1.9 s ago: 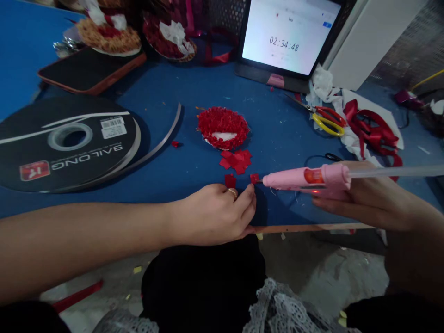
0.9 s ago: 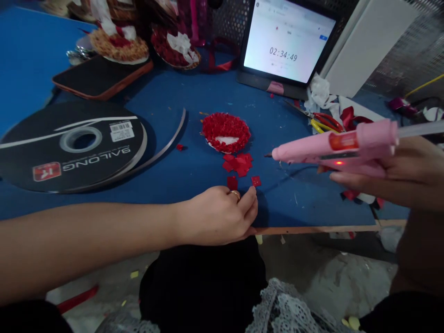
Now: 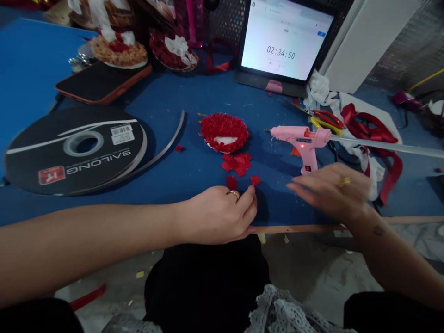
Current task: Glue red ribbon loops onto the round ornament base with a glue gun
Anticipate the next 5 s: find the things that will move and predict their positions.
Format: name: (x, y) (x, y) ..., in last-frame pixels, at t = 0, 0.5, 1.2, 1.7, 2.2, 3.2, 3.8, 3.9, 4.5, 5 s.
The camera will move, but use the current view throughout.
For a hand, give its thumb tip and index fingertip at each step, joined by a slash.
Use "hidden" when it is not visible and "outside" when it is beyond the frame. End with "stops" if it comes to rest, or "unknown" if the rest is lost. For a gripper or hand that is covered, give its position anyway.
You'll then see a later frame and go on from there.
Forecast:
small red ribbon piece: (255, 180) (254, 181) (254, 194) (252, 194) (254, 194) (256, 193) (254, 193) (254, 193) (252, 185) (250, 179)
left hand: (256, 227)/(255, 200) (255, 227)/(255, 200) (244, 200)/(247, 198) (240, 204)/(249, 202) unknown
right hand: (294, 179)/(298, 180) (268, 185)/(266, 186) (276, 197)/(266, 203) (274, 199)/(268, 207) (258, 191)/(258, 187) (261, 189)/(261, 195) (260, 191)/(258, 196) (259, 191)/(257, 196) (253, 190)/(244, 193) (254, 179)/(250, 180)

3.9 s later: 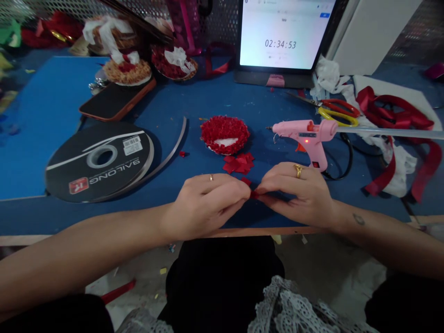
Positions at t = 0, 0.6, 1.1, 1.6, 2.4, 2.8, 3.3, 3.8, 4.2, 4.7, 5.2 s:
small red ribbon piece: (254, 194) (251, 186) (250, 180) (247, 179) (246, 184) (246, 184) (251, 187) (249, 187) (244, 170) (133, 51) (182, 132)
left hand: (244, 194)/(248, 204) (236, 186)/(239, 195) (242, 184)/(245, 179) (240, 183)/(240, 187) (240, 190)/(237, 201) (240, 190)/(237, 201) (243, 192)/(242, 202) (241, 194)/(237, 207) (239, 176)/(241, 181) (148, 64)/(152, 77) (183, 136)/(179, 136)
right hand: (259, 192)/(257, 197) (253, 191)/(246, 195) (255, 179)/(251, 181) (257, 180)/(250, 183) (254, 188)/(249, 197) (255, 189)/(250, 197) (258, 191)/(255, 198) (256, 194)/(252, 200) (246, 184)/(238, 167) (244, 192)/(239, 197) (248, 185)/(243, 189)

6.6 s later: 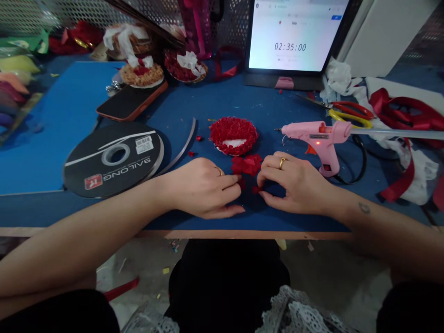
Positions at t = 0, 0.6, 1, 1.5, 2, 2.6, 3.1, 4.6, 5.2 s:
pink hot glue gun: (319, 135) (319, 135) (319, 135) (319, 135) (319, 135) (319, 136) (347, 178) (327, 185) (324, 185)
small red ribbon piece: (257, 190) (267, 183) stops
left hand: (243, 209)/(233, 197) (255, 218)/(243, 204) (258, 219)/(245, 203) (259, 222)/(250, 204) (260, 225)/(252, 207) (265, 228)/(258, 210) (261, 225)/(257, 210) stops
right hand: (263, 189)/(261, 186) (269, 174)/(274, 178) (269, 184)/(271, 180) (275, 186)/(267, 181) (324, 192)/(328, 193) (305, 154)/(313, 159) (331, 198)/(350, 205) (326, 199)/(343, 200) (334, 194)/(353, 202)

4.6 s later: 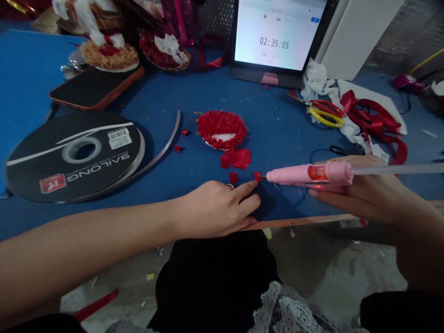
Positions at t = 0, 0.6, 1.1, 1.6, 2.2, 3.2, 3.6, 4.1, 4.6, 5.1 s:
pink hot glue gun: (312, 175) (311, 174) (338, 158) (307, 134) (311, 133) stops
small red ribbon piece: (257, 176) (258, 176) (258, 177) (258, 177) (257, 177) (258, 181) (255, 188) stops
left hand: (252, 217)/(249, 204) (253, 217)/(251, 203) (253, 218)/(251, 203) (253, 219)/(251, 203) (253, 218)/(251, 203) (251, 188)/(246, 188) (249, 190)/(248, 191) (248, 191)/(248, 193) (245, 196)/(249, 194) (246, 195)/(250, 193)
right hand: (310, 188)/(323, 188) (317, 183)/(332, 189) (329, 169)/(331, 167) (296, 148)/(306, 158) (284, 183)/(284, 181) (268, 179)/(269, 180) (267, 188)/(266, 193) (269, 191)/(269, 196) (264, 186)/(265, 183) (260, 186)/(260, 186)

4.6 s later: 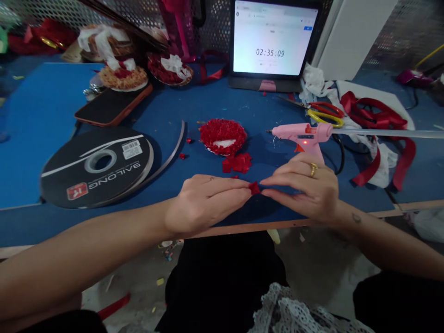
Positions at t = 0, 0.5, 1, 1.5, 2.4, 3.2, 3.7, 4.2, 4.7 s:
small red ribbon piece: (255, 188) (255, 190) (256, 191) (258, 189) hidden (243, 170) (242, 174) (243, 179) (243, 182)
left hand: (245, 198)/(248, 196) (246, 197)/(249, 195) (246, 197)/(250, 195) (246, 193)/(251, 192) (237, 184)/(241, 188) (233, 176)/(238, 172) (235, 178)/(237, 185) (235, 183)/(242, 193) (234, 187)/(240, 203)
right hand: (262, 188)/(264, 185) (259, 188)/(259, 188) (260, 187)/(260, 191) (261, 186)/(261, 194) (251, 185)/(242, 185) (250, 171)/(246, 173) (250, 176)/(246, 181) (249, 180)/(246, 187) (248, 187)/(247, 193)

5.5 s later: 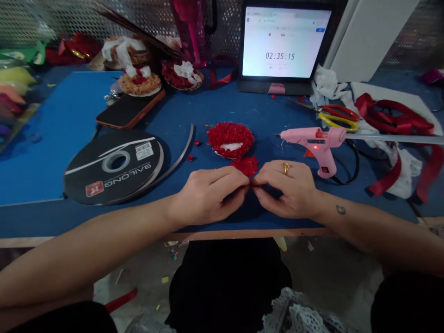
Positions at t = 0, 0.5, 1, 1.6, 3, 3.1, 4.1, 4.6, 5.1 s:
pink hot glue gun: (316, 141) (316, 141) (316, 141) (316, 141) (316, 141) (316, 141) (316, 141) (339, 139) (300, 185)
small red ribbon piece: (250, 182) (251, 180) (250, 180) (242, 176) (193, 149) stops
left hand: (243, 185)/(249, 188) (243, 183)/(249, 185) (242, 184)/(248, 187) (236, 174)/(238, 177) (240, 220)/(231, 206) (240, 219)/(230, 206) (249, 223)/(231, 213) (248, 224)/(235, 211) (250, 224)/(237, 214)
right hand: (257, 187)/(255, 190) (258, 183)/(254, 187) (257, 185)/(253, 190) (253, 188)/(253, 189) (247, 187)/(247, 184) (252, 187)/(254, 187) (311, 163)/(322, 149) (315, 157)/(312, 155) (297, 202)/(318, 206)

